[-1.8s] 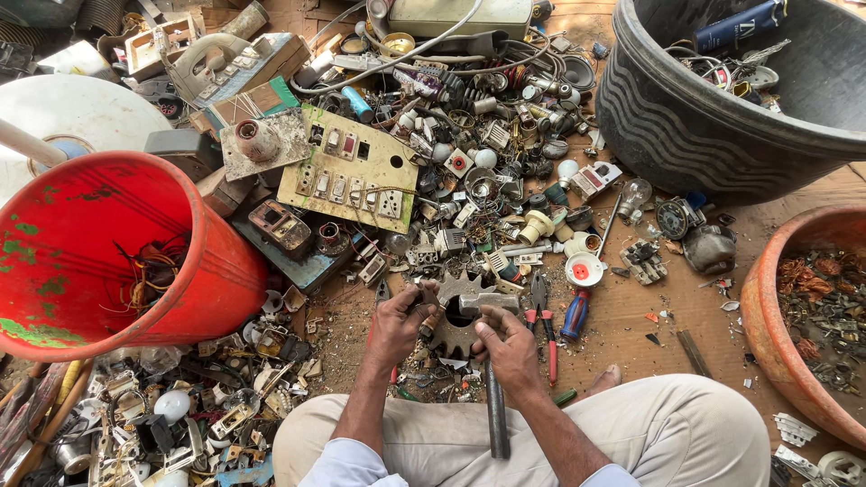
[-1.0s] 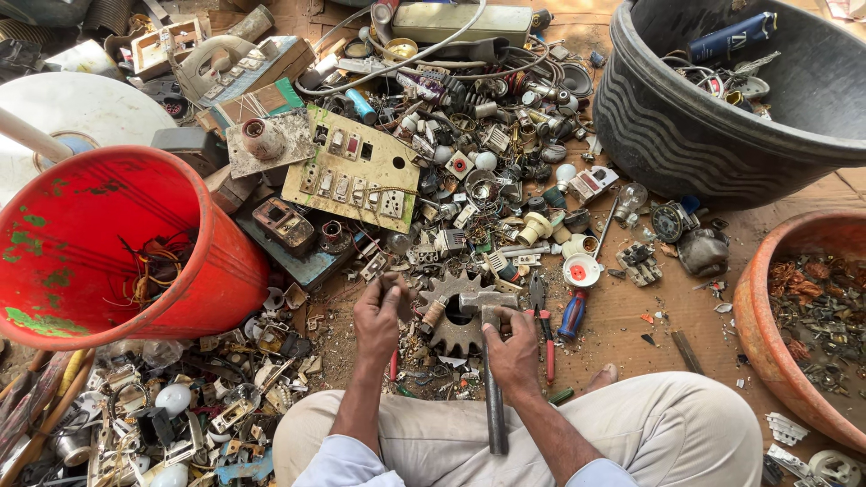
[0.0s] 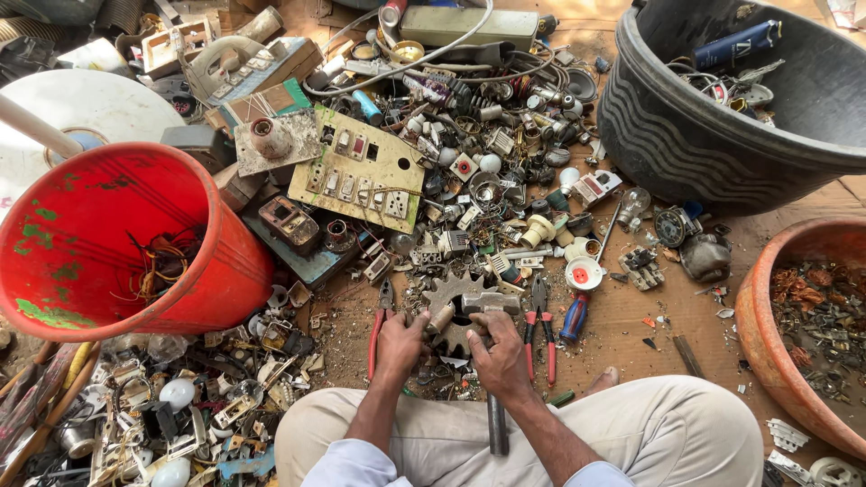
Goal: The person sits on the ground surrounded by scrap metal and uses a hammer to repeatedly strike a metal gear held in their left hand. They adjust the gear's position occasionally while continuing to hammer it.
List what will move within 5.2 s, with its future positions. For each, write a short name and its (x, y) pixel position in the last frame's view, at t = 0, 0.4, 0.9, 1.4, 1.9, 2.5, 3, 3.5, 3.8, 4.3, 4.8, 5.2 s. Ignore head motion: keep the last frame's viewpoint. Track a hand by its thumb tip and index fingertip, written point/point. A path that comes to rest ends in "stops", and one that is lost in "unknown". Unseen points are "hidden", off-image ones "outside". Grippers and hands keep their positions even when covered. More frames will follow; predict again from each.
steel hammer: (494, 353) (493, 352) (494, 354) (495, 353) (493, 352) (494, 353) (493, 352) (492, 353) (492, 352) (492, 352) (496, 348) (518, 294)
flat metal chisel blade: hidden hidden hidden hidden (420, 285) (441, 293) (436, 297) (437, 298) (437, 298) (437, 298) (439, 298) hidden
left hand: (428, 316)/(422, 328) (429, 322)/(423, 326) (429, 324)/(426, 308) (424, 324)/(415, 307) (424, 294)/(432, 282) (442, 299)/(447, 283) (439, 301)/(436, 292) (441, 302)/(440, 291) (440, 303)/(436, 293) stops
right hand: (470, 331)/(471, 315) (469, 334)/(470, 316) (467, 334)/(470, 317) (467, 334)/(470, 317) (468, 334)/(470, 317) (468, 335)/(469, 318) (485, 328)/(487, 316) (494, 330)/(506, 319) (480, 345)/(487, 343) (480, 344)/(487, 343) (490, 329)/(486, 338) (506, 320)/(512, 283)

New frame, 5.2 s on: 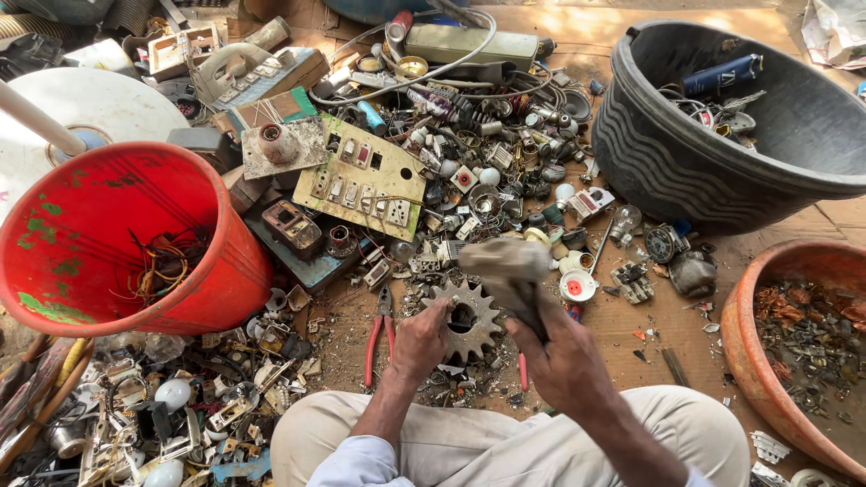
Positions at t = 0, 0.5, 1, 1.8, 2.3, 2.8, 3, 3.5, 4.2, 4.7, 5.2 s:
steel hammer: (525, 300) (523, 287) (556, 287) (506, 304) (533, 365) (528, 364) (529, 365) (526, 367) (524, 370) (523, 369) (501, 319)
flat metal chisel blade: hidden hidden hidden hidden (426, 299) (435, 307) (435, 308) (439, 306) (439, 304) (444, 309) hidden
right hand: (513, 325)/(519, 290) (510, 314)/(521, 265) (534, 317)/(544, 281) (503, 336)/(511, 299) (518, 365)/(521, 366) (514, 364)/(519, 371) (514, 364)/(517, 369) (513, 365)/(514, 367) (509, 368)/(506, 361) (509, 368)/(507, 359) (503, 350)/(513, 312)

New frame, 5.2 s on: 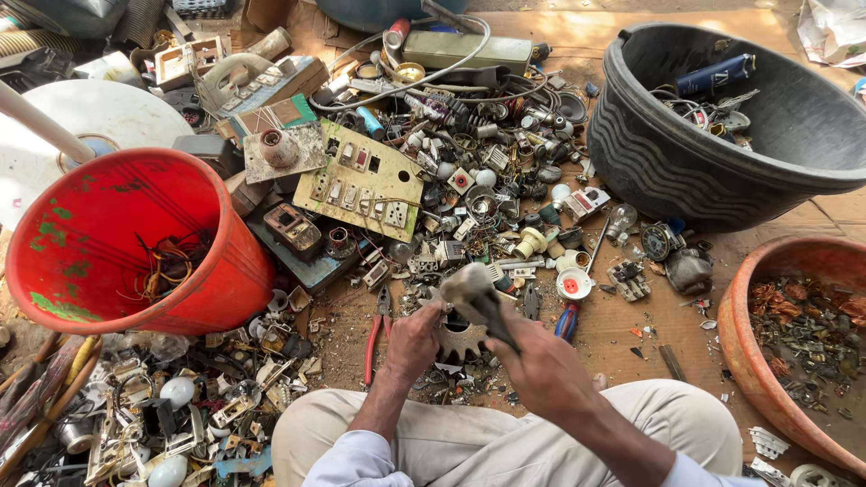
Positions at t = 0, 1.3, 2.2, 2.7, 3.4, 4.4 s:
steel hammer: (492, 315) (505, 379) (498, 386) (497, 383) stops
flat metal chisel blade: hidden (393, 293) (421, 316) (408, 293) (417, 277) hidden
left hand: (430, 316)/(442, 305) (397, 296)/(401, 294) (429, 330)/(419, 321) (406, 277)/(413, 290) (435, 269)/(445, 288) (428, 330)/(426, 309)
right hand: (495, 345)/(505, 308) (493, 374)/(494, 381) (487, 373)/(484, 377) stops

